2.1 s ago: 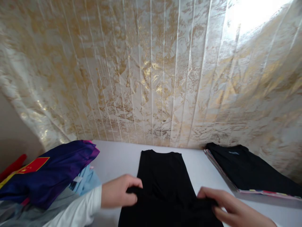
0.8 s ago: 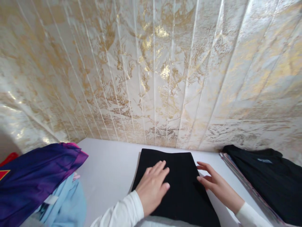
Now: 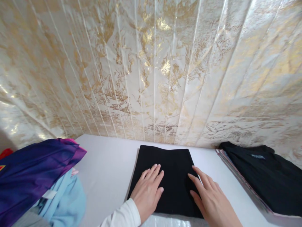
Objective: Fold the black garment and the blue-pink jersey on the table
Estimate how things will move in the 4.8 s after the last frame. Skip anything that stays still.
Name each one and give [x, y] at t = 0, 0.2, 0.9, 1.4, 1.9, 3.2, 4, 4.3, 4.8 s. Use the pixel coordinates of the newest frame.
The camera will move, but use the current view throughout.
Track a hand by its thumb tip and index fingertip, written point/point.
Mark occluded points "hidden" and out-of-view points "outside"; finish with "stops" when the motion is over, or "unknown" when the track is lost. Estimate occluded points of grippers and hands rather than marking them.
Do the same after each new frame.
black T-shirt: [168, 180] [167, 178] [168, 179] [169, 181] [165, 179] [161, 180] [178, 189] [174, 189] [169, 187]
left hand: [160, 188]/[166, 173] [161, 188]/[165, 171] [164, 193]/[162, 171] [170, 200]/[170, 175] [200, 224]/[199, 194] [209, 220]/[210, 217] outside/[182, 204] [160, 218]/[163, 200] [134, 210]/[138, 190]
right hand: [191, 190]/[186, 176] [176, 208]/[171, 183] [180, 185]/[176, 166] [185, 171]/[180, 158] [184, 147]/[183, 144] [183, 151]/[183, 149] [189, 156]/[184, 151] [153, 157]/[144, 151] [157, 153]/[152, 151]

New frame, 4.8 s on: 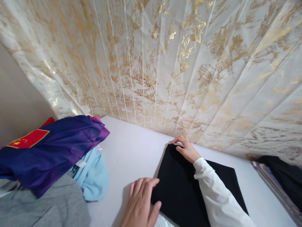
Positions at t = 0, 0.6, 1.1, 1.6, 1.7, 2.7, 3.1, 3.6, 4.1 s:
black T-shirt: [193, 189] [193, 190] [194, 193] [194, 193] [194, 193] [195, 193] [196, 194] [194, 193] [198, 199]
left hand: [155, 201]/[160, 183] [156, 198]/[160, 185] [154, 193]/[158, 192] [154, 196]/[161, 181] [154, 197]/[160, 177] [164, 191]/[160, 200] [162, 189]/[159, 200] [158, 196]/[152, 200] [181, 195]/[183, 172]
right hand: [178, 148]/[172, 145] [179, 142]/[179, 144] [170, 146]/[171, 145] [169, 145]/[169, 144] [168, 147]/[169, 146] [171, 147]/[170, 146] [172, 147]/[171, 146] [171, 148]/[167, 144] [179, 157]/[175, 146]

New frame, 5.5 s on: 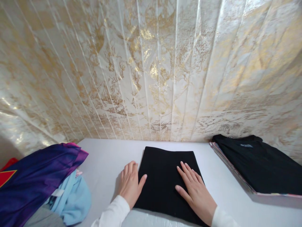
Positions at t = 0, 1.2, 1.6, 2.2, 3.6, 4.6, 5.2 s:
black T-shirt: [168, 182] [173, 183] [164, 188] [163, 184] [167, 190] [163, 187] [163, 185]
left hand: [144, 172]/[140, 165] [150, 182]/[149, 171] [138, 171]/[136, 160] unknown
right hand: [176, 184]/[177, 167] [163, 160]/[155, 158] [192, 163]/[185, 156] [183, 158]/[182, 152] [200, 196]/[198, 181] [196, 184]/[195, 175] [194, 182]/[200, 190]

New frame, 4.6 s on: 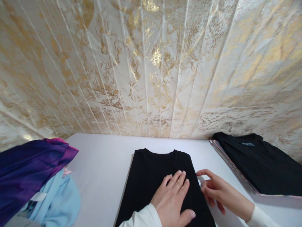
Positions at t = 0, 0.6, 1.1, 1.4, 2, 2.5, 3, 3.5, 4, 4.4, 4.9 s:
left hand: [195, 213]/[190, 181] [190, 206]/[192, 181] [190, 208]/[193, 182] [198, 218]/[198, 186] outside/[204, 201] [201, 226]/[205, 206] [201, 222]/[201, 209] [186, 221]/[182, 189] outside/[188, 193] [190, 225]/[188, 191] [154, 190]/[154, 168]
right hand: [198, 185]/[196, 175] [196, 183]/[201, 191] [195, 189]/[205, 195] [204, 205]/[210, 216] [198, 183]/[203, 195] [201, 182]/[201, 181] [187, 170]/[179, 158] [191, 166]/[185, 160] [182, 172]/[183, 176] [203, 151]/[201, 149] [172, 182]/[170, 162]

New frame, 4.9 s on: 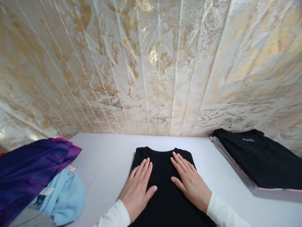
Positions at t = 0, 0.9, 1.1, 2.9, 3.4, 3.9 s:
left hand: [154, 186]/[153, 165] outside/[149, 210] outside/[150, 211] unknown
right hand: [172, 178]/[169, 160] outside/[162, 201] outside/[159, 207] [140, 150]/[141, 149] [137, 152]/[138, 151] [149, 146]/[150, 141]

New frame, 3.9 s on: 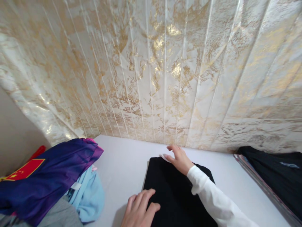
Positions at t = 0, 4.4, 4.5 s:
black T-shirt: [178, 199] [178, 207] [178, 208]
right hand: [166, 155]/[167, 151] [211, 180]/[206, 169] [211, 180]/[205, 170]

